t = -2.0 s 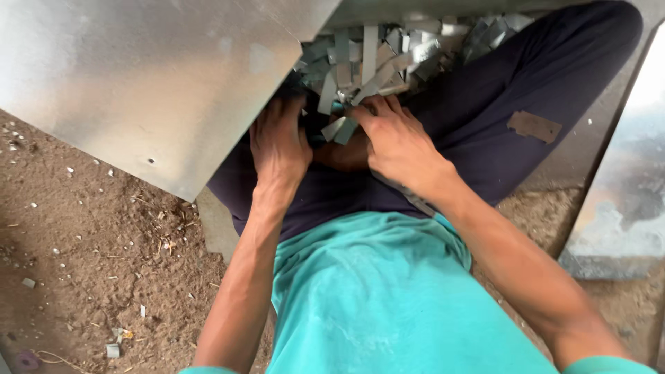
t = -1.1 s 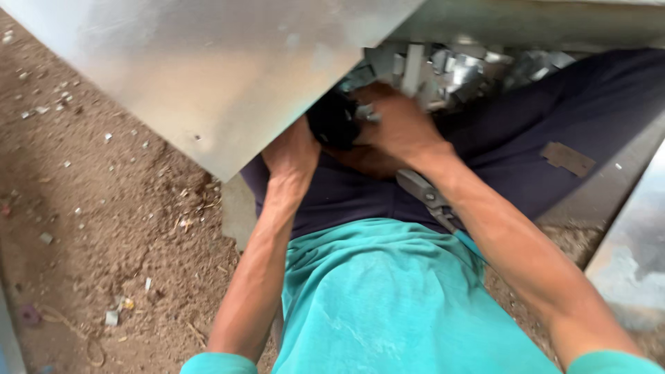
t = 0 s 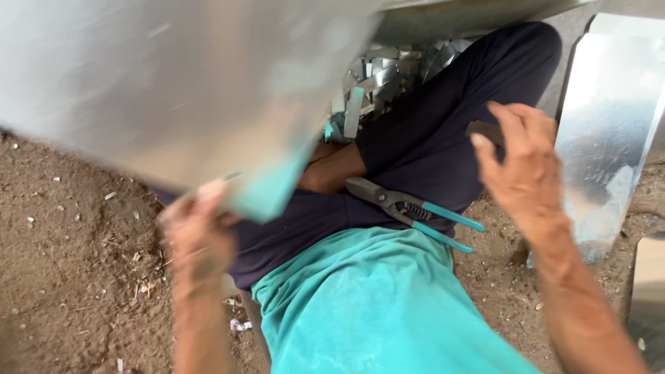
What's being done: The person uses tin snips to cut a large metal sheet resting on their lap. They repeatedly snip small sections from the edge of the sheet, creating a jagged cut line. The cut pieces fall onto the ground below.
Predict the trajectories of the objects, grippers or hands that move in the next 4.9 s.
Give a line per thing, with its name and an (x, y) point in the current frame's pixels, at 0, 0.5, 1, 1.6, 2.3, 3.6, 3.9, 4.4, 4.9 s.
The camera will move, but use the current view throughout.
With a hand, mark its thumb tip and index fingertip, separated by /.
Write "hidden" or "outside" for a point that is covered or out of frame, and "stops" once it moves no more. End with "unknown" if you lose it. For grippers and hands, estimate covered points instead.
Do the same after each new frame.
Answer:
large metal sheet: (187, 88) (241, 41) (239, 38) (241, 31) (258, 55) (354, 47) (365, 61) (347, 65) (258, 84)
teal-handled tin snips: (405, 208) (405, 208) (405, 208) (405, 208) (405, 208) (467, 195) (462, 175) (465, 193) (378, 185)
small brown notched metal template: (485, 133) (455, 66) (420, 129) (473, 52) hidden hidden (463, 153) stops
left hand: (216, 190)/(222, 189) (362, 108)/(373, 124) (365, 105)/(380, 118) (365, 102)/(382, 114) (327, 148)/(318, 133) (460, 107)/(467, 105) (467, 109)/(473, 110) (458, 104)/(459, 105) (232, 174)/(232, 165)
right hand: (461, 141)/(470, 121) (458, 70)/(463, 57) (464, 66)/(447, 65) (482, 64)/(476, 43) (460, 194)/(458, 178) (466, 257)/(442, 226) (461, 238)/(442, 209) (448, 244)/(443, 239) (420, 235)/(397, 217)

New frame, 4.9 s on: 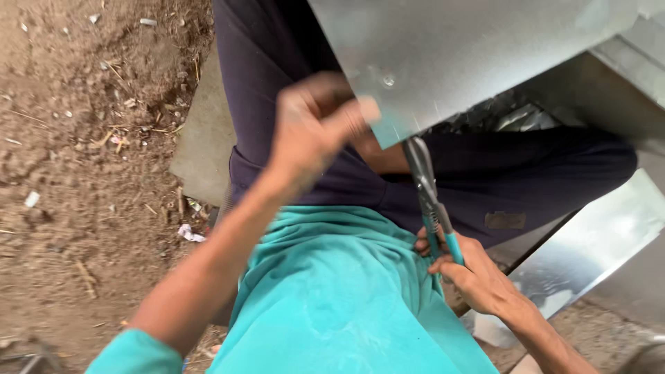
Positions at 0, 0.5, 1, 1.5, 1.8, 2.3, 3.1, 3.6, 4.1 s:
large metal sheet: (457, 52) (429, 55) (428, 50) (408, 21) (398, 9) (410, 14) (406, 0) (399, 1) outside
teal-handled tin snips: (431, 206) (412, 178) (410, 180) (405, 174) (397, 159) (468, 209) (418, 116) (425, 105) (472, 183)
small rectangular metal strip: hidden (357, 90) (356, 105) (362, 114) (352, 122) (332, 74) (265, 36) hidden hidden
left hand: (369, 111)/(364, 102) (363, 126)/(366, 127) (363, 135)/(365, 141) (365, 144)/(367, 149) (342, 140)/(344, 143) (377, 125)/(364, 100) (323, 81)/(302, 45) (317, 66)/(292, 30) (471, 85)/(453, 94)
right hand: (445, 270)/(424, 241) (423, 240)/(402, 207) (419, 229)/(409, 217) (415, 220)/(413, 215) (416, 206)/(408, 201) (459, 253)/(451, 250) (456, 166)/(426, 143) (456, 148)/(448, 144) (447, 230)/(428, 201)

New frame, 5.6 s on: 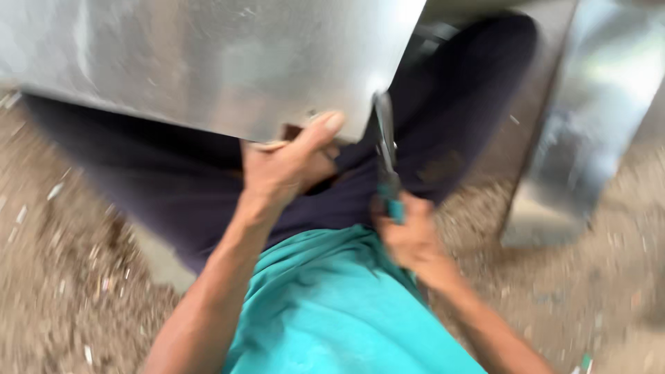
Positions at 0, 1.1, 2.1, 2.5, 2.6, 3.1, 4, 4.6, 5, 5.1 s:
large metal sheet: (223, 60) outside outside outside outside (342, 65) (319, 76) (343, 74) (341, 75) (340, 79)
teal-handled tin snips: (388, 161) (362, 190) (343, 248) stops
small brown notched metal template: (442, 168) (442, 168) (442, 168) (442, 168) (442, 168) (442, 168) (493, 156) (416, 163) (540, 162) (528, 164)
left hand: (330, 121)/(325, 119) (59, 124)/(105, 149) outside outside (330, 56)/(326, 86) (272, 158)/(277, 175) (391, 119)/(465, 102) (408, 141)/(485, 100) (396, 137)/(480, 107) (404, 131)/(488, 105)
right hand: (382, 212)/(378, 207) (396, 213)/(397, 207) (375, 156)/(368, 163) (484, 199)/(476, 200) (486, 232)/(482, 234) (541, 176)/(534, 186) (497, 160)/(508, 152) (450, 172)/(453, 167) (536, 169)/(532, 152) (525, 164)/(527, 153)

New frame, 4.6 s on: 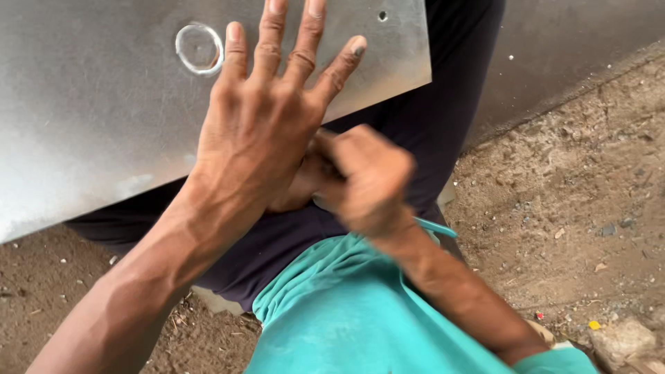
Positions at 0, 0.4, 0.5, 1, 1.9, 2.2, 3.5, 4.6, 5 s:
large metal sheet: (177, 88) (181, 89) (180, 93) (183, 98) (141, 223) (155, 210) (119, 183) (141, 172) (153, 177)
teal-handled tin snips: (428, 226) (428, 226) (428, 226) (428, 226) (359, 215) (253, 230) (297, 233) (261, 202) (257, 218)
small brown notched metal template: (324, 143) (468, 96) (451, 103) (484, 99) (390, 132) stops
left hand: (313, 121)/(366, 48) (300, 121)/(367, 57) (305, 112)/(370, 52) (300, 138)/(370, 55) (154, 256)/(153, 236) (193, 248)/(194, 218) (227, 175)/(244, 161) (242, 173)/(250, 156) (238, 185)/(244, 176)
right hand: (357, 144)/(357, 138) (465, 106)/(457, 84) (447, 105)/(447, 89) (454, 91)/(460, 84) (422, 227)/(422, 215) (360, 229)/(333, 201) (349, 279)/(326, 236) (306, 232)/(296, 217) (302, 223)/(300, 217)

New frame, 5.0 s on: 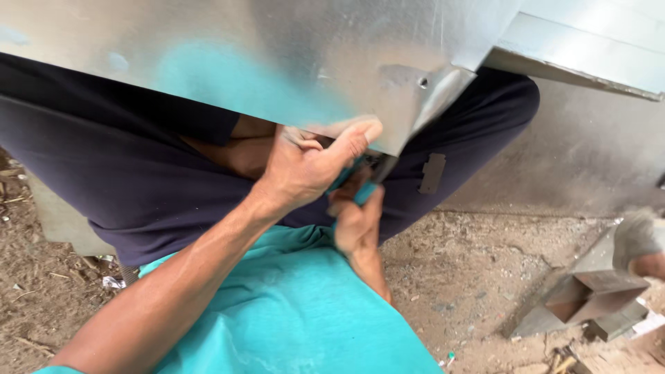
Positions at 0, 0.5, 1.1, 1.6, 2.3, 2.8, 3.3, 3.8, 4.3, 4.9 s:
large metal sheet: (275, 57) (314, 15) (356, 18) (298, 36) (262, 78) (265, 72) (284, 75) (259, 27) (321, 41) (271, 34)
teal-handled tin snips: (372, 171) (471, 184) (466, 150) (425, 194) (339, 159) (328, 157) (379, 183) (431, 183) (454, 165) (448, 203)
left hand: (371, 130)/(374, 126) (424, 101)/(419, 88) (479, 105)/(473, 92) (388, 109)/(384, 112) (278, 138)/(257, 99) (290, 141)/(274, 104) (253, 139)/(246, 115) (381, 104)/(384, 93) (451, 102)/(456, 92) (187, 77)/(212, 92)
right hand: (340, 196)/(339, 189) (395, 230)/(383, 183) (376, 198)/(373, 183) (397, 250)/(384, 223) (410, 195)/(374, 163) (402, 182)/(388, 175) (421, 219)/(408, 210) (393, 236)/(374, 202) (393, 214)/(385, 195) (411, 243)/(401, 237)

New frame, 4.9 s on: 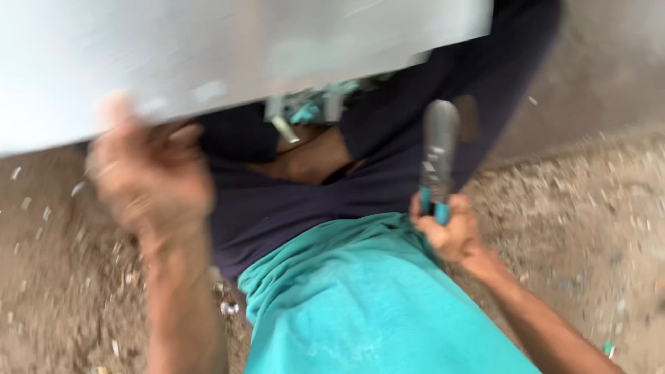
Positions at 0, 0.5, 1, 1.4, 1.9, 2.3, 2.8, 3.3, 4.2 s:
large metal sheet: (218, 54) (202, 64) (195, 67) (168, 61) (165, 65) (141, 71) (136, 61) (122, 116) (115, 144)
teal-handled tin snips: (437, 166) (375, 131) (395, 109) (385, 125) (375, 112) (420, 130) (399, 109) (434, 155) (306, 97)
left hand: (138, 110)/(166, 117) (233, 75)/(274, 69) (243, 77)/(272, 61) (320, 66)/(325, 46) (361, 57)/(365, 40) (375, 41)/(379, 46) (278, 141)/(262, 84) (104, 202)/(117, 191) (157, 139)/(174, 121)
right hand: (428, 220)/(416, 215) (411, 192)/(388, 170) (436, 164)/(420, 156) (378, 208)/(363, 184) (332, 181)/(330, 184) (428, 196)/(421, 191) (390, 189)/(383, 185) (388, 196)/(377, 188) (354, 128)/(347, 128)

